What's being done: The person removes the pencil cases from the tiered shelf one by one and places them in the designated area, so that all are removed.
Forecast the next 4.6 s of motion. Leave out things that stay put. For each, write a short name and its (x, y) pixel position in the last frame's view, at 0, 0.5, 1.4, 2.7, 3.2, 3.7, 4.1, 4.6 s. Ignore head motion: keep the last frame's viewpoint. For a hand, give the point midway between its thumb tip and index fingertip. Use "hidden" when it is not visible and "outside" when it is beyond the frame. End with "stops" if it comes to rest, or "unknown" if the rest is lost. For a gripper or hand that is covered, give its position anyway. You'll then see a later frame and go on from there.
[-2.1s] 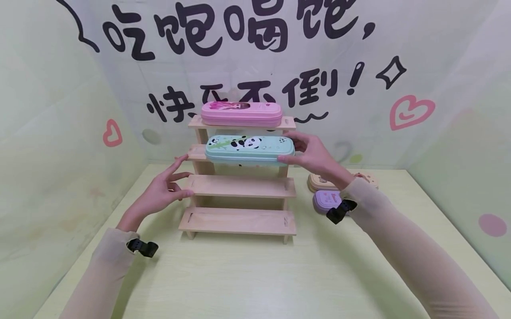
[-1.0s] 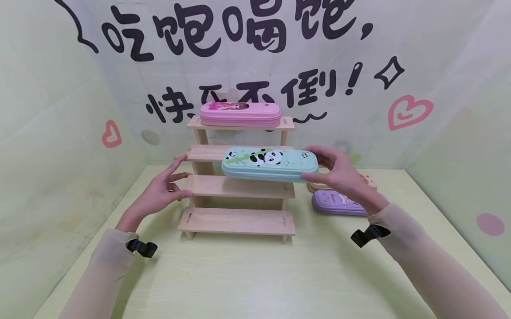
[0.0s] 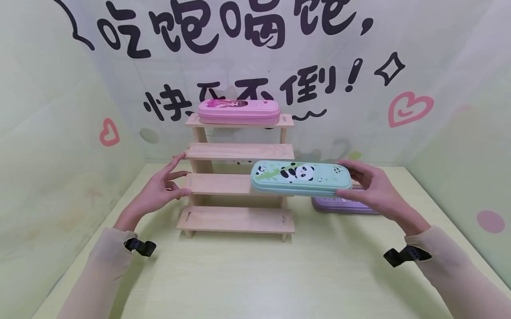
mint green panda pencil case: (301, 178) (326, 189) (359, 209) (363, 222) stops
right hand: (338, 179) (363, 189) (397, 212) (399, 223) stops

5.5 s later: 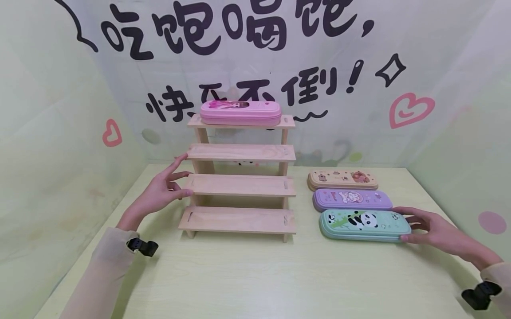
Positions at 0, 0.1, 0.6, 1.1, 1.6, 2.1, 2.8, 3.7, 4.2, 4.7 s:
right hand: (401, 224) (401, 224) (398, 204) (359, 183) (322, 164) (305, 134) (291, 110) (273, 110) stops

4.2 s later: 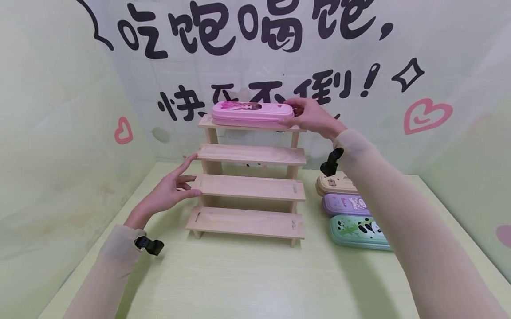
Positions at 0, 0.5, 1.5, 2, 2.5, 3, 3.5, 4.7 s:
pink pencil case with girl picture: (253, 114) (254, 114) (259, 117) (261, 120) (268, 131) (277, 146) (297, 170) (349, 226)
right hand: (283, 113) (283, 114) (288, 114) (292, 119) (301, 131) (312, 146) (333, 171) (393, 231)

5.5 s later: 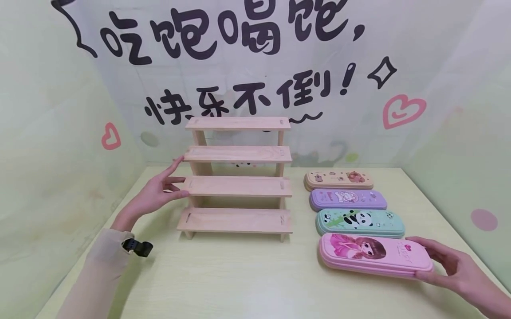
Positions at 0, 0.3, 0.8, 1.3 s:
left hand: (185, 176) (181, 176) (177, 180) (174, 184)

